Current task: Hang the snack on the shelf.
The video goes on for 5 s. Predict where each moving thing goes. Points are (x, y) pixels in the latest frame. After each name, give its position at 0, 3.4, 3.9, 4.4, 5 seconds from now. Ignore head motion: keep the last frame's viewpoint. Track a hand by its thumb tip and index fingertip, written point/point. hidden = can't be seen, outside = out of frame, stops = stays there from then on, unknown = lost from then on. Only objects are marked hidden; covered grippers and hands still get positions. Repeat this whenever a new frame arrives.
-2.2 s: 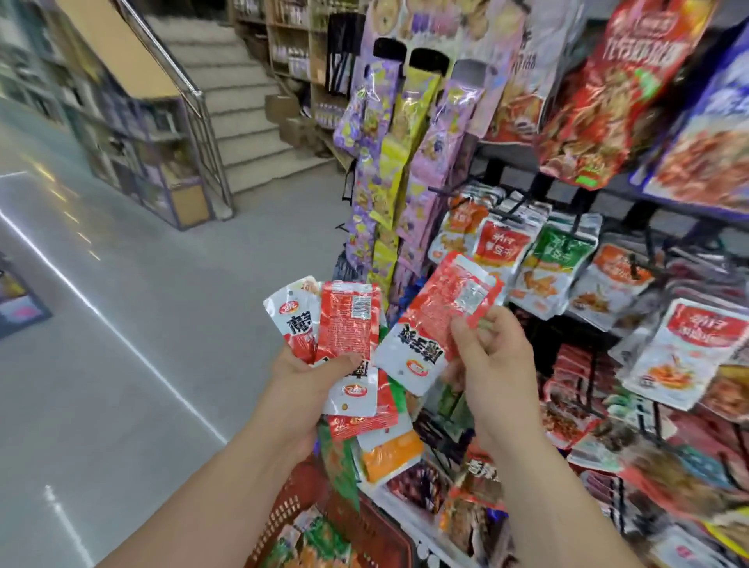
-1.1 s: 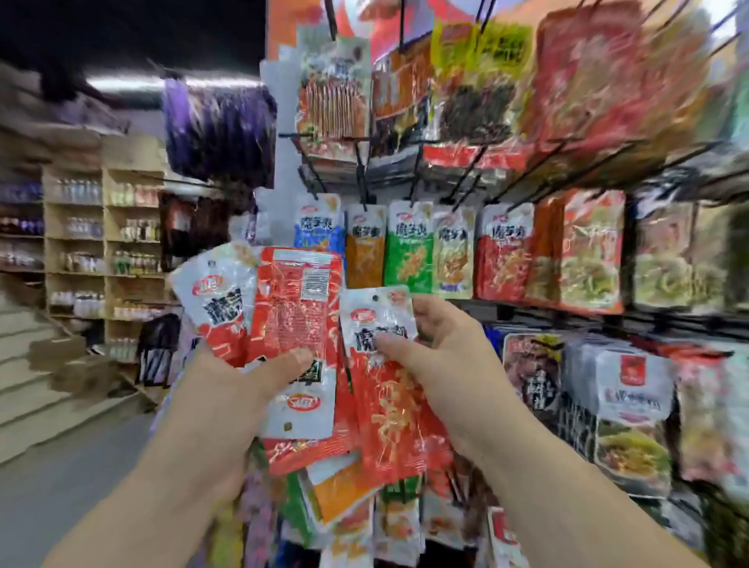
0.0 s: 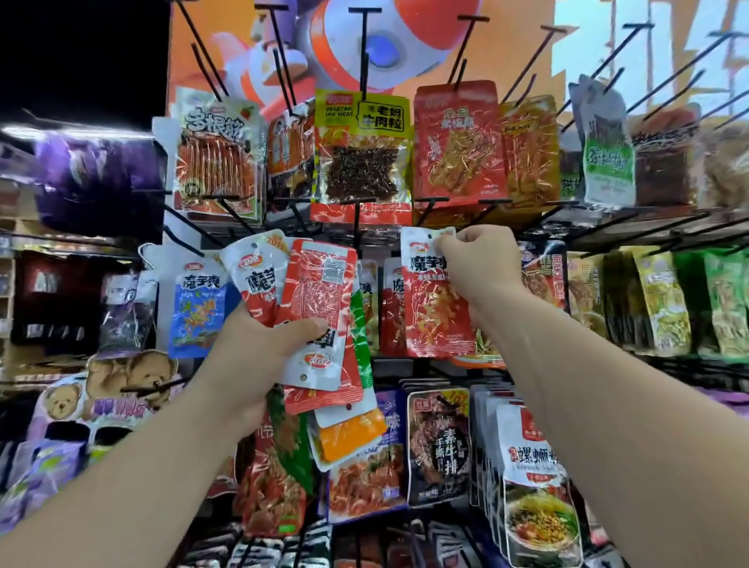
red konjac snack packet: (435, 293) (425, 299) (416, 299) (403, 303) (412, 292)
right hand: (440, 241)/(455, 260) (427, 286)/(439, 264) (408, 317)/(400, 266) (401, 338)/(393, 292) (337, 299)/(353, 278)

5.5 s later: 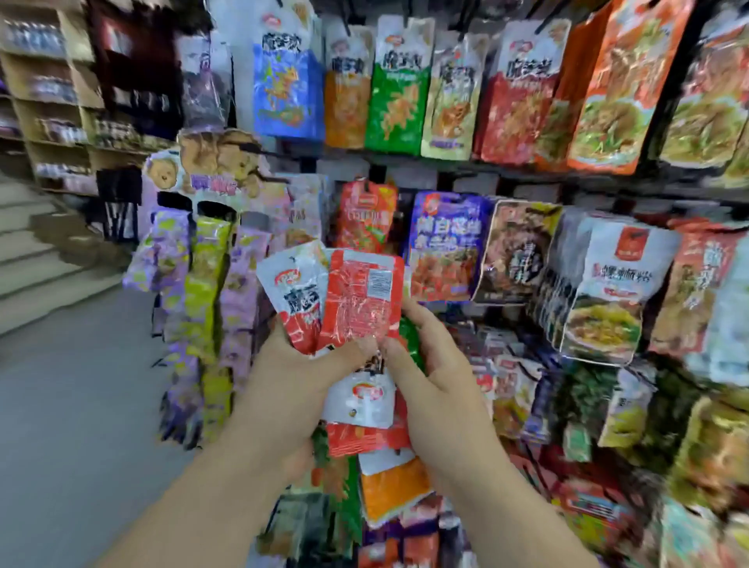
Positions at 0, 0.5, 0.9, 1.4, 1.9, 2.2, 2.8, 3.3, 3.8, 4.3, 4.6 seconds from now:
bunch of assorted snack packets: (351, 375) (278, 557) (271, 553) (280, 533) (270, 531) (264, 528) (245, 508) (260, 394) (352, 179) (414, 117) (416, 126)
red konjac snack packet: (360, 335) (282, 508) (285, 500) (298, 486) (290, 483) (292, 476) (256, 475) (280, 366) hidden outside outside
red konjac snack packet: hidden hidden (272, 515) (280, 504) (276, 501) (271, 502) (241, 481) (269, 364) (359, 157) (427, 101) (431, 108)
right hand: (381, 330)/(390, 288) (298, 508)/(304, 467) (289, 491)/(312, 449) (304, 470)/(310, 446) (301, 475)/(303, 465) (309, 465)/(304, 464) (326, 445)/(286, 440) (338, 321)/(374, 273) (565, 39)/(559, 66) outside outside/(636, 3)

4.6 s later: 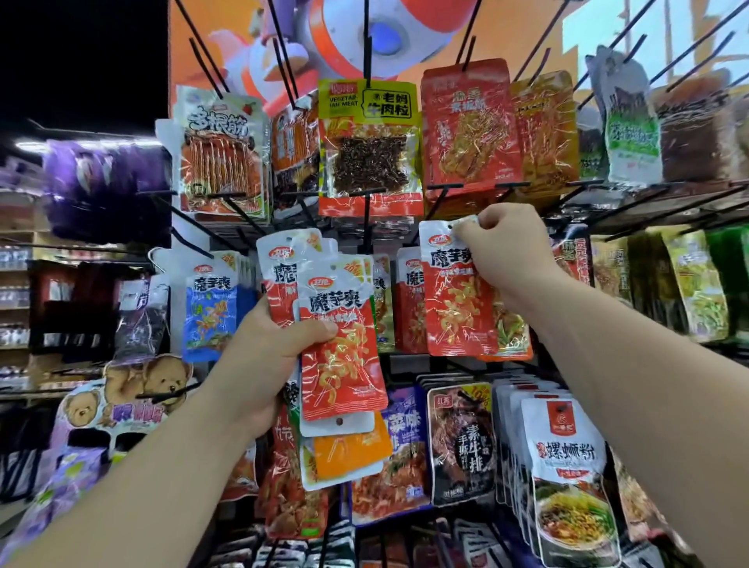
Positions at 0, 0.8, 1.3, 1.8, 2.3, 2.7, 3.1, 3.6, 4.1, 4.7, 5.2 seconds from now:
bunch of assorted snack packets: (328, 354) (329, 357) (329, 359) (330, 359) (331, 350) (327, 402) (330, 398) (341, 344) (349, 347) stops
red konjac snack packet: (456, 287) (424, 297) (416, 308) (413, 309) (413, 309) (413, 309) (413, 309) (413, 309) (413, 309) hidden hidden
red konjac snack packet: (338, 337) (337, 339) (337, 338) (338, 338) (341, 331) (349, 385) (378, 365) (456, 295) (450, 284) (433, 292) (423, 300)
green konjac snack packet: hidden hidden hidden hidden hidden hidden (320, 351) (346, 320) (356, 326) stops
left hand: (338, 330)/(326, 303) (341, 332)/(329, 302) (337, 330)/(327, 303) (337, 331)/(327, 304) (334, 322)/(324, 292) (343, 373)/(323, 339) (344, 344)/(332, 328) (340, 301)/(326, 283) (350, 311)/(338, 295) (350, 316)/(340, 298) (350, 314)/(345, 296)
right hand: (463, 224)/(478, 244) (438, 247)/(458, 227) (429, 325)/(411, 275) (444, 342)/(425, 293) (389, 284)/(394, 278) (334, 347)/(368, 374) (377, 329)/(401, 376) (456, 232)/(453, 254) (450, 222)/(473, 243) (436, 275)/(447, 250) (428, 327)/(414, 279)

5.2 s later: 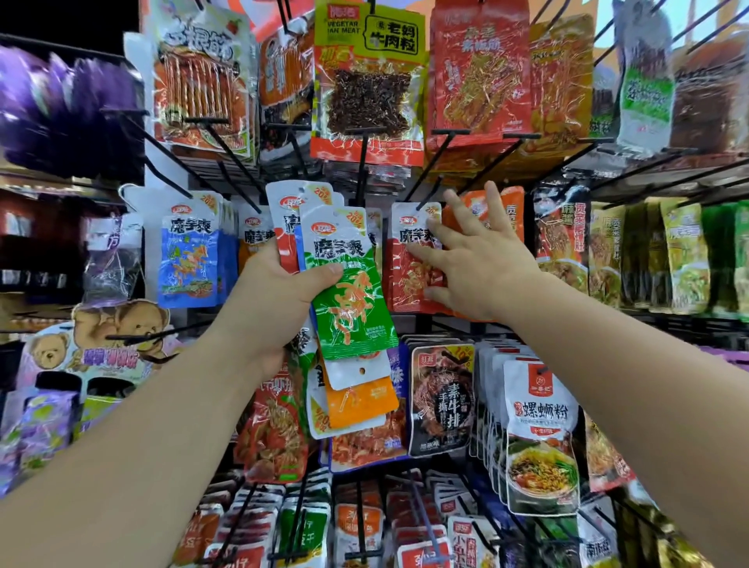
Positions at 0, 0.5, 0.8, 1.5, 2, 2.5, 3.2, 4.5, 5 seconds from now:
bunch of assorted snack packets: (337, 305) (322, 308) (301, 339) (222, 306) (230, 312) (193, 306) (189, 312) (194, 314) (169, 319)
green konjac snack packet: (346, 282) (327, 280) (324, 283) (311, 256) (344, 247) (339, 260) (300, 233) (305, 255) (306, 249)
blue konjac snack packet: hidden hidden (275, 281) (234, 291) (246, 301) (214, 291) (211, 299) (213, 300) (173, 295)
left hand: (340, 265)/(336, 245) (318, 263)/(310, 245) (303, 281)/(297, 267) (230, 277)/(212, 248) (234, 282)/(219, 257) (205, 274)/(193, 248) (205, 286)/(188, 260) (206, 286)/(192, 256) (161, 282)/(148, 248)
right hand: (418, 286)/(407, 236) (322, 266)/(354, 247) (324, 272)/(348, 249) (311, 256)/(338, 203) (353, 219)/(346, 224) (334, 203)/(345, 224) (309, 173)/(326, 181) (286, 277)/(288, 226) (159, 303)/(205, 273)

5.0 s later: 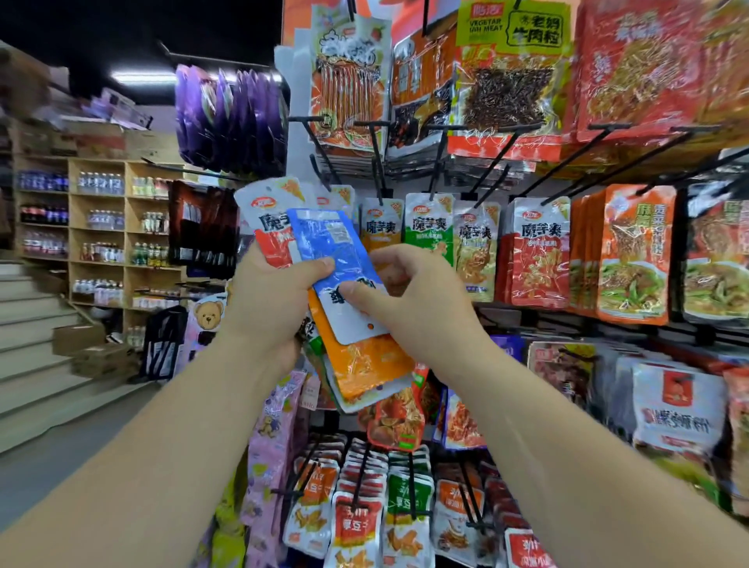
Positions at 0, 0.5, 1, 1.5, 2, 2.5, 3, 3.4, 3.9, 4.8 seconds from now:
bunch of assorted snack packets: (334, 295) (209, 435) (153, 467) (202, 467) (233, 490) (178, 436) (163, 349) (225, 311) (262, 309) (257, 316)
blue konjac snack packet: (341, 275) (246, 384) (268, 405) (263, 461) (303, 486) (247, 445) (293, 343) (344, 258) (318, 215) (325, 227)
left hand: (331, 264)/(321, 234) (227, 392)/(217, 353) (164, 436)/(134, 392) (216, 432)/(191, 392) (258, 467)/(249, 414) (204, 419)/(214, 361) (175, 328)/(163, 294) (234, 286)/(219, 252) (269, 284)/(252, 256) (262, 293)/(245, 269)
right hand: (339, 281)/(363, 257) (237, 414)/(251, 403) (268, 438)/(272, 427) (295, 556)/(248, 479) (269, 551)/(299, 378) (203, 468)/(260, 367) (291, 294)/(305, 302) (343, 199)/(356, 225) (325, 156)/(343, 176) (336, 175)/(346, 205)

